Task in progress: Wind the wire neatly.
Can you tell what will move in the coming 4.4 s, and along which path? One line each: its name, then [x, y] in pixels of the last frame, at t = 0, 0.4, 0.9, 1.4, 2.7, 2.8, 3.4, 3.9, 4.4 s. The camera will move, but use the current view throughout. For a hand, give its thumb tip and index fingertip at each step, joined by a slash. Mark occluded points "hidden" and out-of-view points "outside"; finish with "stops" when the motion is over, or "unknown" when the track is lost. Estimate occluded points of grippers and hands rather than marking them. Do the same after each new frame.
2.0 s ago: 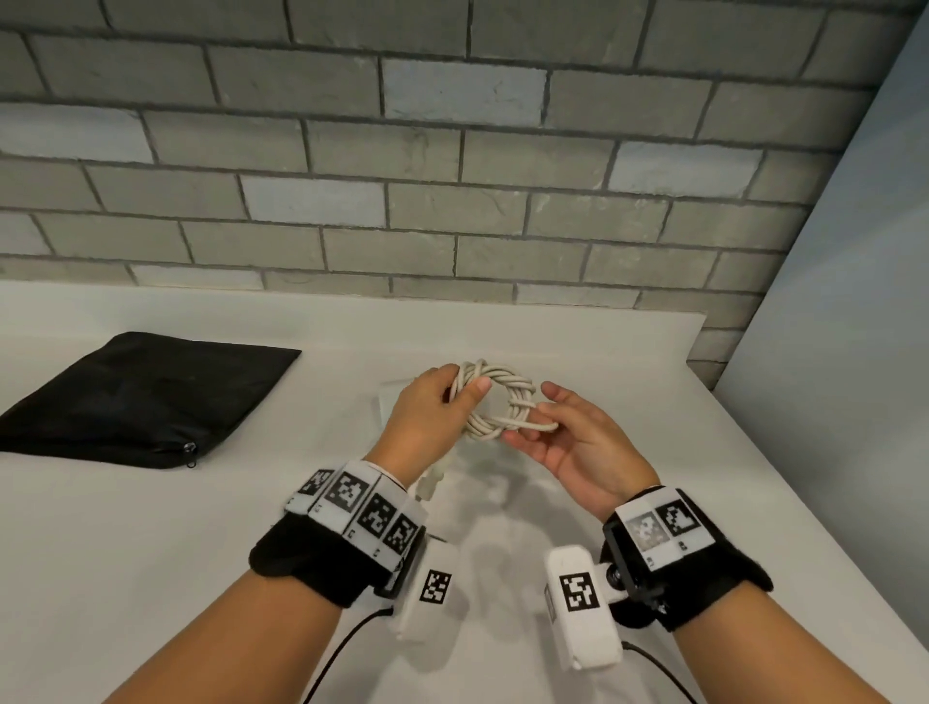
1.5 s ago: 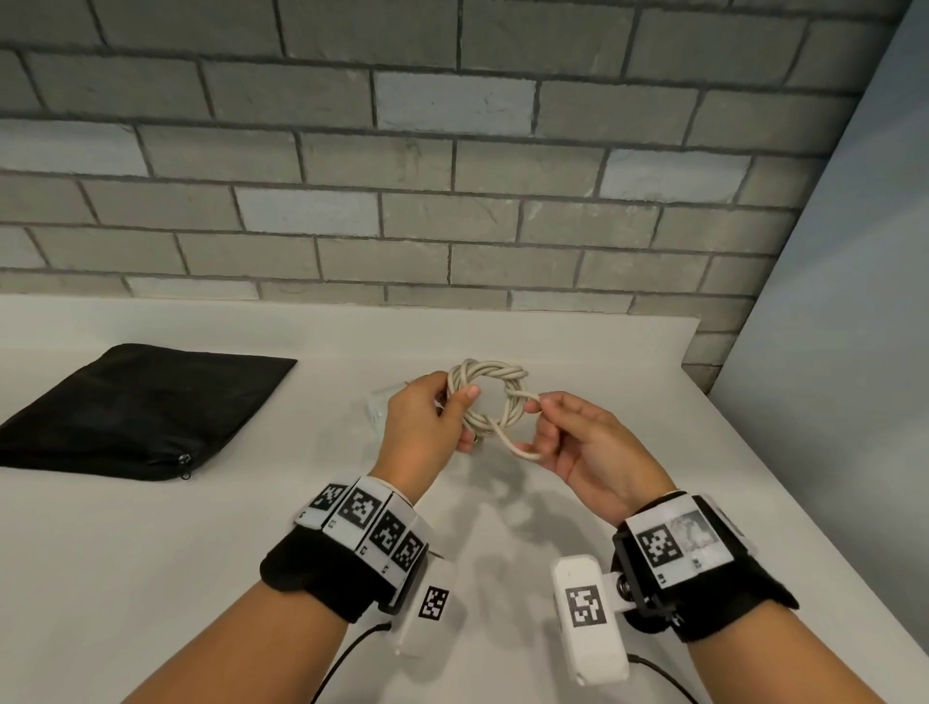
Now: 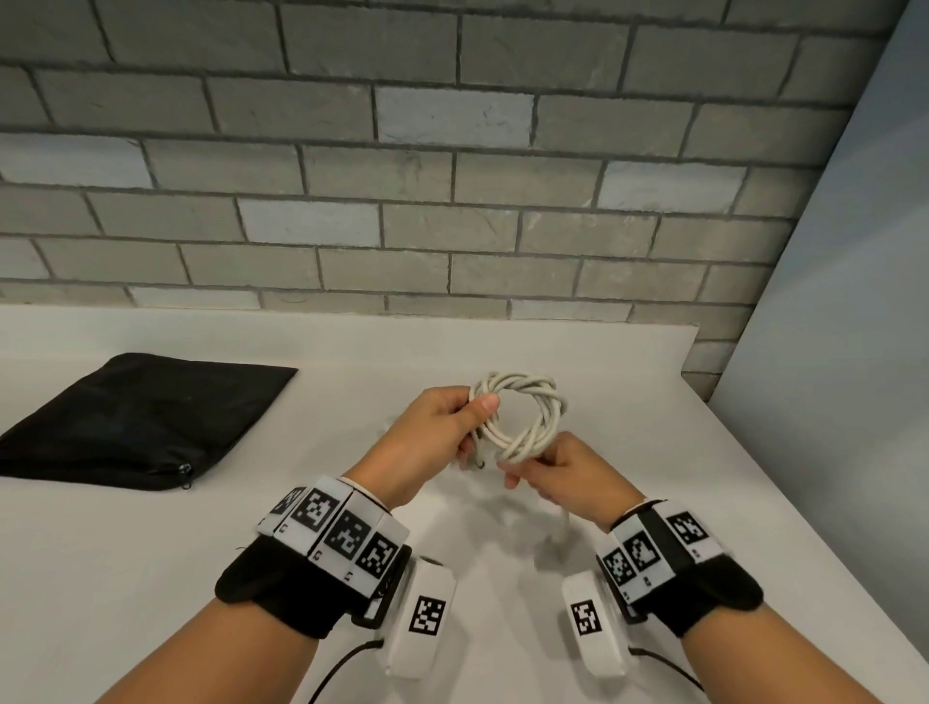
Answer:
white power cord with plug: [518, 415] [512, 421] [499, 431] [495, 424] [503, 439] [498, 437] [505, 440] [509, 436] [468, 396]
left hand: [493, 394]/[498, 425] [492, 392]/[493, 409] [502, 404]/[512, 425] [499, 396]/[506, 420] [504, 406]/[504, 396] [500, 398]/[487, 404] [495, 401]/[490, 427] [497, 397]/[489, 417] [447, 354]/[448, 381]
right hand: [498, 460]/[507, 484] [526, 382]/[503, 413] [515, 435]/[515, 409] [512, 417]/[504, 408] [541, 381]/[529, 408] [541, 377]/[528, 408] [537, 398]/[519, 402] [522, 395]/[484, 419] [538, 423]/[523, 410]

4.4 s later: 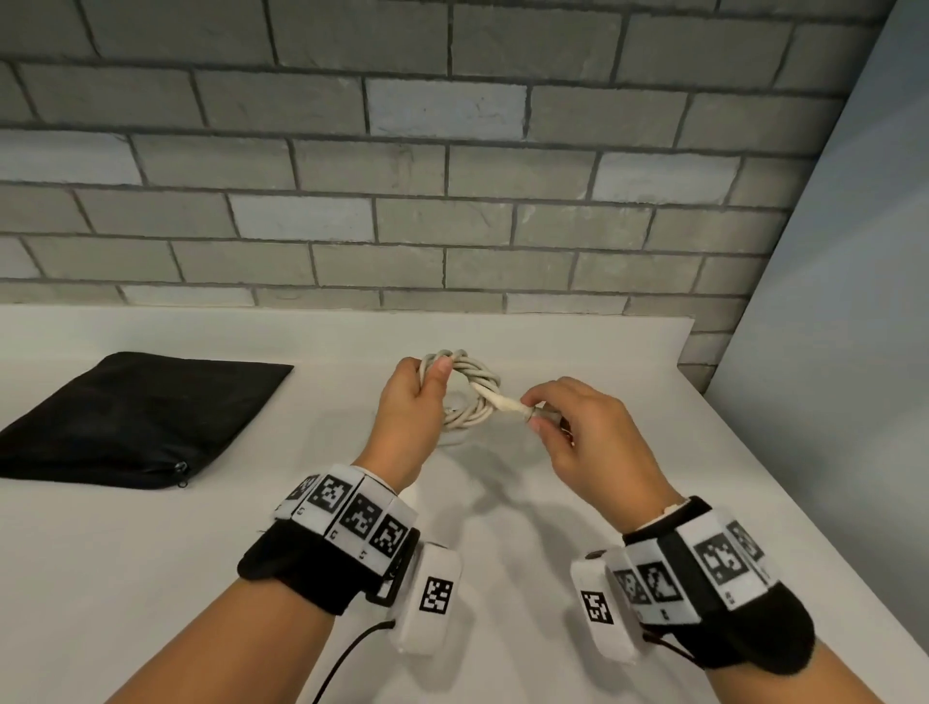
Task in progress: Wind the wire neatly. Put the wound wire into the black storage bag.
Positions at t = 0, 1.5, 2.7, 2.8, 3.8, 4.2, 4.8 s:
white power cord with plug: [463, 390] [301, 500] [350, 544] [346, 547] [349, 548] [351, 548] [359, 523]
black zippered storage bag: [144, 418] [144, 418] [126, 419] [129, 425] [274, 468] [233, 493] [217, 495]
left hand: [441, 348]/[443, 375] [284, 458]/[288, 484] [164, 497]/[162, 479] [176, 505]/[171, 490] [137, 540]/[172, 500] [148, 537]/[133, 468] [135, 555]/[149, 474]
right hand: [533, 416]/[519, 403] [364, 496]/[327, 457] [345, 519]/[345, 523] [335, 509]/[334, 515] [352, 400]/[350, 401] [373, 519]/[342, 522] [395, 523]/[337, 486]

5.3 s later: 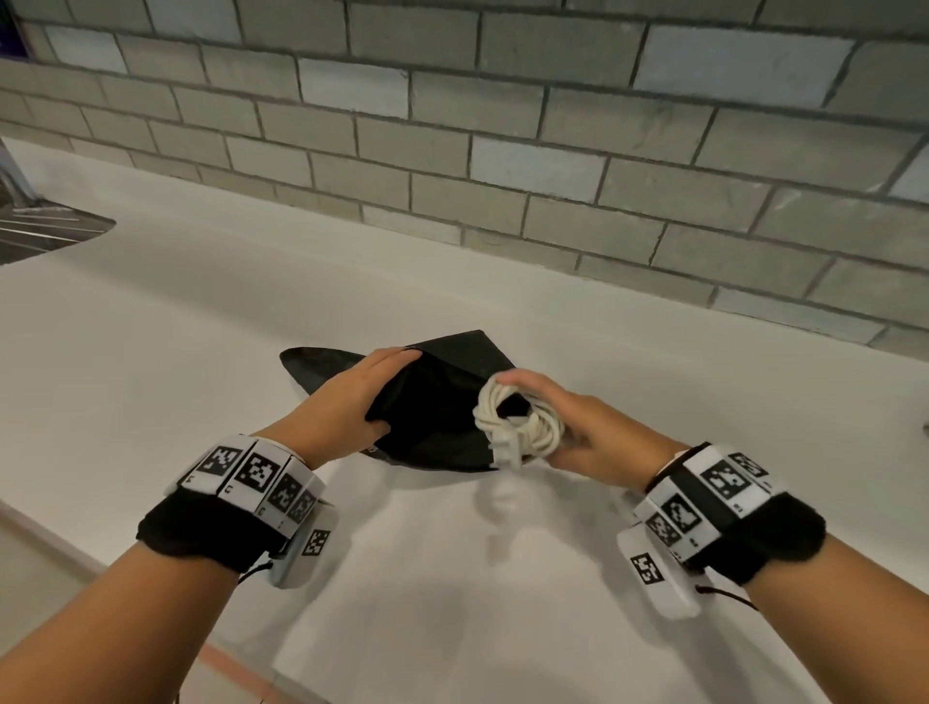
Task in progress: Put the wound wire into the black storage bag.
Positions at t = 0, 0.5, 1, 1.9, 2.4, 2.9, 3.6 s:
white power cord with plug: [517, 421] [447, 413] [462, 424] hidden hidden hidden hidden
black zippered storage bag: [421, 401] [498, 482] [569, 422] [569, 453] [578, 450] [591, 456] [596, 456]
white hair dryer body: [589, 442] [545, 491] hidden hidden hidden hidden hidden
left hand: [387, 424]/[420, 349] [453, 430]/[469, 373] [428, 438]/[481, 371] [474, 432]/[470, 423] [680, 571]/[623, 564] [712, 564]/[668, 563] [504, 486]/[495, 504]
right hand: [532, 450]/[492, 378] [440, 440]/[411, 357] [476, 418]/[460, 386] [678, 479]/[709, 526] [657, 528]/[673, 546] [671, 535]/[672, 542] [708, 550]/[733, 571]

